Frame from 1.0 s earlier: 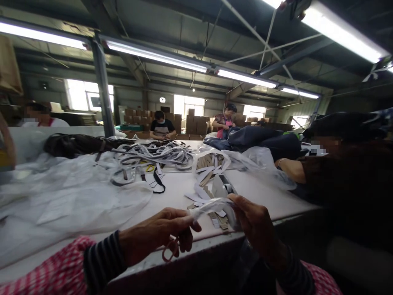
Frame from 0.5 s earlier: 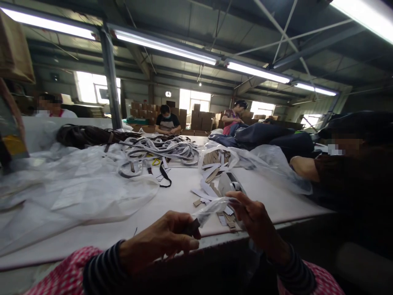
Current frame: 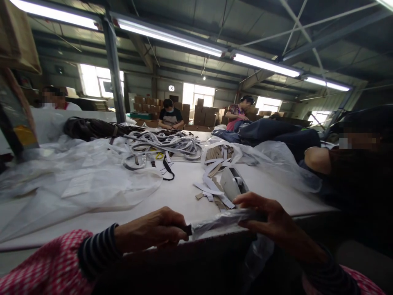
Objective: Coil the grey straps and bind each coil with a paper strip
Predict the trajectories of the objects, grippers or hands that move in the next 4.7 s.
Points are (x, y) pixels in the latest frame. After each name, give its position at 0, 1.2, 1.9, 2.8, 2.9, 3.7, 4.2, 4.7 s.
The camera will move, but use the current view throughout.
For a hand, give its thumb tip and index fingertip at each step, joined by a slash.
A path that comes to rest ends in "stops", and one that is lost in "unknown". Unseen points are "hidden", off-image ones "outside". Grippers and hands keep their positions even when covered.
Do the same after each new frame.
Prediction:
grey strap in clear plastic sleeve: (218, 221) hidden (189, 242) (182, 207) (183, 213) (191, 252) (189, 233) (189, 218)

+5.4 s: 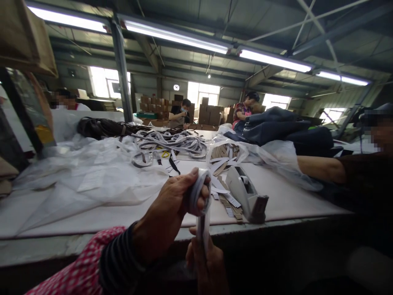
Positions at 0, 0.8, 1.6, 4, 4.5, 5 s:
grey strap in clear plastic sleeve: (200, 195) (182, 171) (180, 221) (175, 189) (175, 197) (169, 197)
left hand: (202, 172)/(209, 186) (188, 176)/(186, 178) (173, 235)/(158, 234) (169, 172)/(172, 175) unknown
right hand: (197, 239)/(189, 234) (201, 229)/(192, 245) (210, 210)/(210, 213) (177, 195)/(177, 192) (179, 199)/(176, 196) (188, 192)/(182, 193)

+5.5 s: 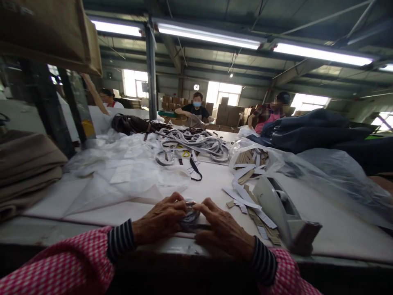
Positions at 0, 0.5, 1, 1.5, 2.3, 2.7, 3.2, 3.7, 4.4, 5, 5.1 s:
grey strap in clear plastic sleeve: (190, 216) (193, 208) (194, 206) (184, 193) (197, 195) (201, 195) (199, 195) (197, 194) (202, 203) (200, 205) (199, 206)
paper strip: hidden hidden hidden hidden (227, 194) (219, 197) (209, 205) (202, 205) (214, 223) hidden hidden
left hand: (185, 226)/(187, 227) (188, 221)/(195, 217) (191, 216)/(191, 218) (191, 180)/(191, 189) (196, 182)/(200, 191) (200, 183)/(204, 187) (197, 184)/(202, 191) (196, 185)/(200, 193) (204, 192)/(202, 203) (203, 219)/(206, 219) (203, 219)/(207, 218)
right hand: (196, 233)/(193, 212) (194, 218)/(193, 218) (234, 197)/(234, 199) (232, 199)/(234, 196) (237, 197)/(235, 197) (225, 201)/(226, 208) (212, 211)/(215, 218) (202, 207)/(204, 213) (217, 225)/(205, 214) (205, 221)/(203, 228) (204, 218)/(202, 224)

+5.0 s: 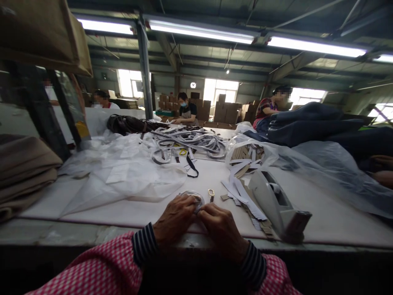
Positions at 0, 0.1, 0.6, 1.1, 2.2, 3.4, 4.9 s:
grey strap in clear plastic sleeve: (195, 202) (194, 202) (192, 203) (191, 199) (185, 210) (186, 203) (193, 200)
left hand: (198, 214)/(201, 215) (198, 214)/(202, 213) (191, 204)/(195, 192) (193, 215)/(192, 210) (192, 215)/(184, 222) (188, 208)/(189, 209) (196, 203)/(195, 210)
right hand: (199, 216)/(198, 223) (199, 214)/(197, 219) (197, 207)/(193, 205) (192, 207)/(194, 209) (208, 223)/(191, 211) (302, 207)/(301, 213) (259, 238)/(261, 251)

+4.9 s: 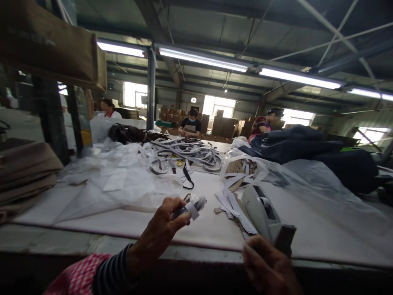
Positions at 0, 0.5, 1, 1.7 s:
grey strap in clear plastic sleeve: (189, 209) (188, 210) (182, 220) (180, 228)
left hand: (192, 211)/(190, 219) (191, 214)/(189, 218) (189, 206)/(186, 219) (184, 209)/(181, 219)
right hand: (248, 248)/(250, 263) (195, 214)/(198, 228) (190, 211)/(188, 221) (196, 219)/(191, 210)

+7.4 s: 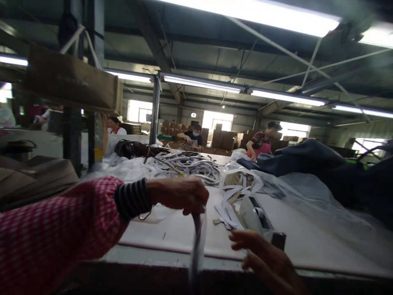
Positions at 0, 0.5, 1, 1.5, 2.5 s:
grey strap in clear plastic sleeve: (198, 238) (220, 232) (209, 225) (210, 242) (219, 214)
left hand: (205, 216)/(196, 216) (192, 225)/(182, 222) (198, 227)/(192, 222) (194, 259)/(192, 259) (208, 229)/(213, 236)
right hand: (243, 259)/(233, 240) (238, 240)/(236, 263) (222, 223)/(223, 246) (225, 238)/(224, 235) (218, 210)/(214, 213)

